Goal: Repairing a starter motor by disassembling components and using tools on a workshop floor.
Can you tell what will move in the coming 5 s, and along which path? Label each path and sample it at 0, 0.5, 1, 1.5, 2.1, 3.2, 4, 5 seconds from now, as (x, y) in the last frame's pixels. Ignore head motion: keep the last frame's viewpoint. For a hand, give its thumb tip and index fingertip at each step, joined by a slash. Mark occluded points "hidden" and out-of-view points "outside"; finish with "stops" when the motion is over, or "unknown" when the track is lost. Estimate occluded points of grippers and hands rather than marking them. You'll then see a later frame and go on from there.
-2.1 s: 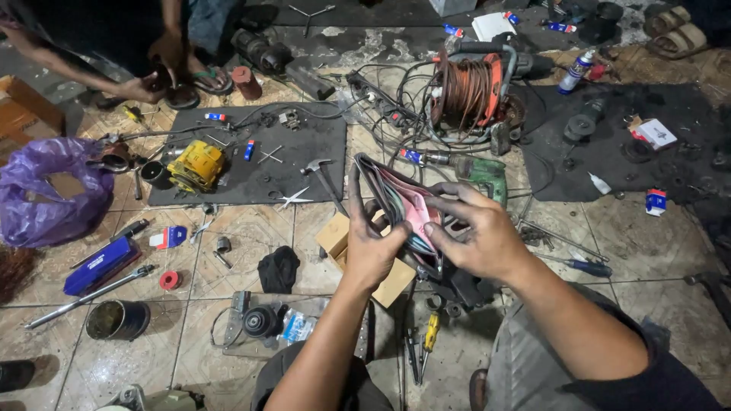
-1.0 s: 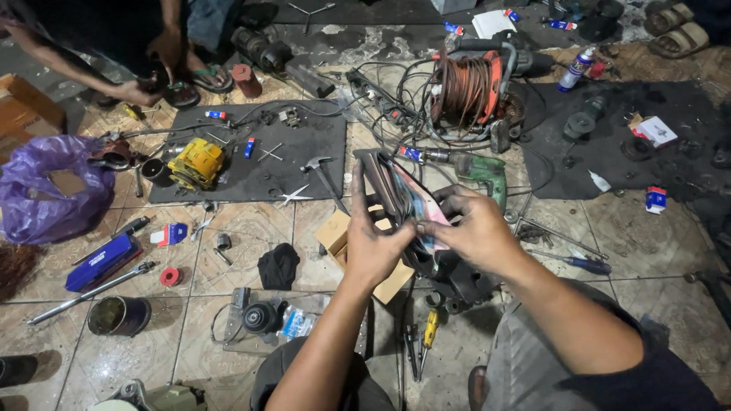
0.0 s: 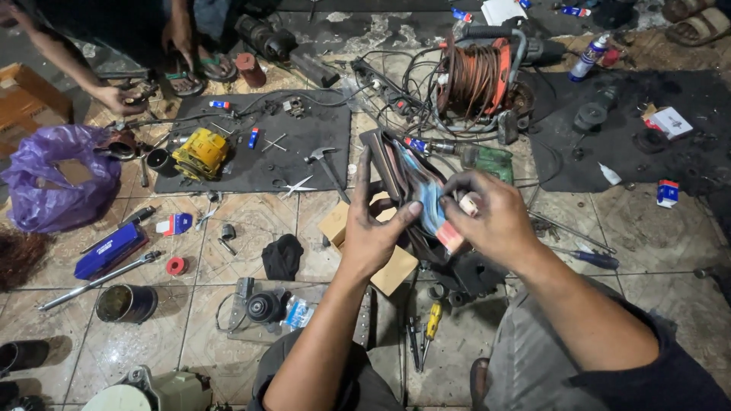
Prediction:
dark wallet: (396, 188) (395, 188) (397, 191) (403, 193) (402, 188) (398, 182) (406, 188) (414, 225)
bunch of pink, orange and green banknotes: (458, 224) (456, 227) (451, 236) (463, 239) (464, 188) (466, 224) (469, 214) (446, 201)
blue banknote: (429, 205) (419, 182) (426, 194) (428, 191) (422, 171) (425, 170) (425, 173) (373, 190)
left hand: (417, 207)/(365, 149) (403, 206)/(357, 150) (404, 207)/(358, 152) (402, 213)/(368, 154) (413, 205)/(367, 150) (416, 204)/(358, 146) (417, 206)/(359, 148) (415, 207)/(402, 183)
right hand: (442, 207)/(441, 195) (444, 206)/(442, 190) (429, 217)/(436, 188) (452, 212)/(446, 198) (482, 182)/(482, 187) (440, 213)/(445, 199) (447, 204)/(444, 198) (460, 187)/(459, 188)

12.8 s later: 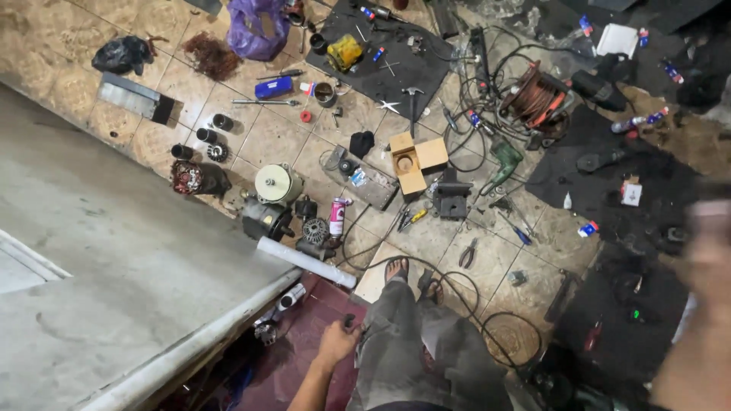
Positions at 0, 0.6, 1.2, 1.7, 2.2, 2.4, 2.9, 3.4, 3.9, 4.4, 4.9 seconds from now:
small black motor with wired connector: (347, 167) (347, 167) (347, 167) (348, 167) (405, 168) (438, 169) (531, 215) (592, 258) stops
left hand: (360, 324)/(355, 316) (341, 255)/(337, 248) (357, 179)/(339, 162) (352, 169)/(337, 155) (408, 171)/(405, 152) (435, 168)/(439, 149) (513, 221)/(532, 203) (566, 261)/(584, 247) (576, 271)/(581, 257) (565, 269)/(576, 255) (580, 255)/(572, 246)

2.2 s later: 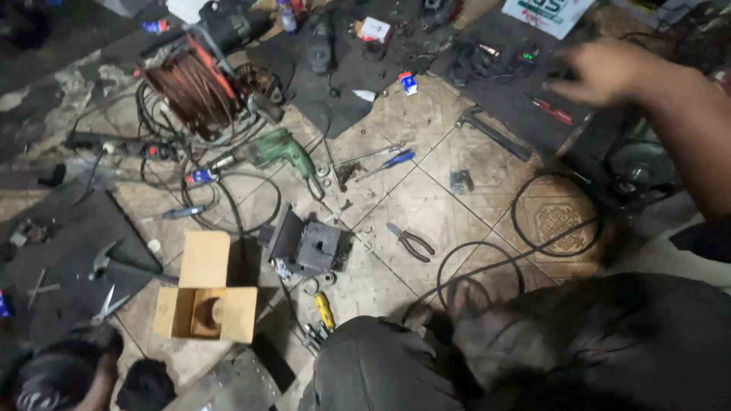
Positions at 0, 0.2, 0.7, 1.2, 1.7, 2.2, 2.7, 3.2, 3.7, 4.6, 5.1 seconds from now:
small black motor with wired connector: (57, 377) (113, 268) (340, 103) (452, 70) (460, 84) (457, 102) (455, 95) (481, 57) (491, 37) (483, 45) (488, 45)
thin black test wire: hidden hidden hidden hidden hidden (470, 120) (477, 102) (531, 68) (493, 64) (489, 47) (487, 65)
left hand: (131, 349)/(51, 348) (154, 271)/(82, 248) (356, 143)/(329, 101) (453, 102)/(435, 77) (469, 101)/(449, 93) (462, 119)/(444, 103) (446, 95)/(431, 104) (469, 67)/(462, 64) (489, 46)/(489, 42) (454, 41)/(472, 42) (493, 46)/(494, 40)
right hand: (549, 89)/(559, 75) (560, 62)/(566, 38) (564, 132)/(564, 136) (516, 128)/(512, 111) (463, 111)/(466, 105) (477, 99)/(474, 101) (494, 88)/(490, 88) (536, 43)/(535, 42) (508, 27)/(503, 25) (500, 18)/(497, 17) (502, 31)/(500, 24)

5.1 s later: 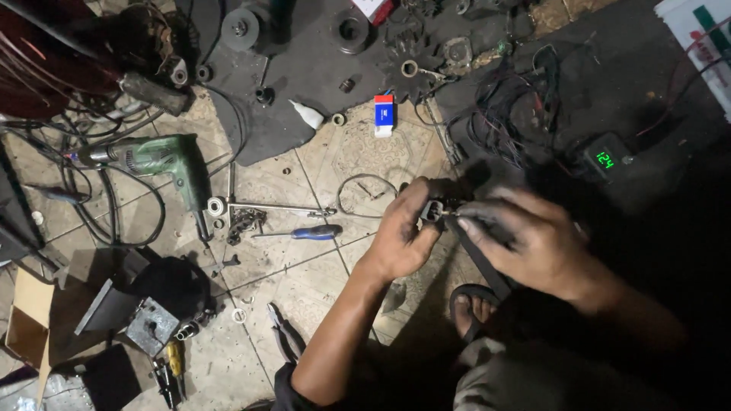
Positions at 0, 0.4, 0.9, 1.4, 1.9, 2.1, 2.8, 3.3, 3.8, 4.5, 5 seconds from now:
small black motor with wired connector: (448, 203) (450, 203) (442, 204) (429, 200) stops
thin black test wire: (455, 212) (459, 214) (447, 206) (439, 201) (434, 174) (462, 165) (430, 210) (435, 250) stops
red-handled copper alligator clip: (546, 114) (546, 114) (546, 114) (546, 114) (546, 114) (546, 114) (546, 114) (546, 114) (546, 114) (516, 93) (540, 107)
tangled bundle of dark test leads: (503, 123) (503, 123) (503, 123) (503, 123) (503, 123) (503, 123) (503, 123) (497, 136) (495, 131) (495, 138) (495, 145)
left hand: (445, 221)/(457, 207) (438, 225)/(449, 209) (438, 233)/(436, 209) (410, 200)/(391, 201) (374, 191)/(374, 191) (386, 198)/(398, 185) (404, 224)/(398, 218) (501, 238)/(497, 202) (516, 149)/(507, 162) (457, 187)/(463, 177) (464, 201)/(469, 190)
right hand: (459, 221)/(463, 207) (456, 229)/(453, 224) (451, 233)/(445, 225) (559, 63)/(596, 75) (513, 132)/(526, 138) (504, 115)/(512, 110) (476, 202)/(484, 199) (530, 106)/(540, 101) (508, 184)/(514, 170) (499, 108)/(511, 106) (531, 90)/(539, 101)

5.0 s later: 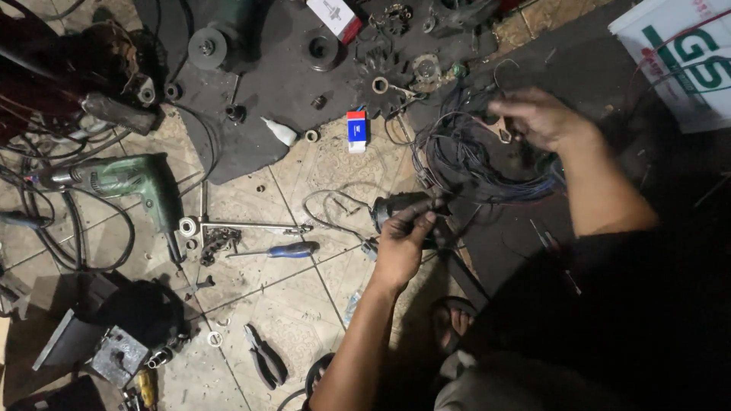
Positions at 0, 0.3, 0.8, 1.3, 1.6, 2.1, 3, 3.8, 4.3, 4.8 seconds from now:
thin black test wire: (403, 268) (403, 268) (403, 268) (403, 268) (403, 268) (403, 268) (409, 275) (401, 283) stops
red-handled copper alligator clip: (498, 126) (497, 146) (468, 163) (466, 168) (502, 110) stops
tangled bundle of dark test leads: (463, 160) (470, 158) (471, 152) (469, 150) (463, 141) (463, 141) (463, 141) (463, 141) (455, 126) (430, 143)
left hand: (435, 215)/(441, 203) (449, 217)/(454, 208) (458, 212)/(463, 206) (465, 210)/(467, 205) (321, 203)/(329, 195) (307, 217)/(316, 214) (367, 249)/(364, 235) (307, 212)/(316, 211) (320, 203)/(325, 201) (322, 203)/(325, 203)
right hand: (495, 106)/(503, 116) (511, 123)/(505, 132) (470, 141)/(467, 114) (467, 152)/(464, 117) (555, 85)/(586, 82) (425, 130)/(443, 102) (502, 258)/(517, 259) (381, 153)/(411, 165) (402, 136)/(412, 111) (423, 117)/(418, 120)

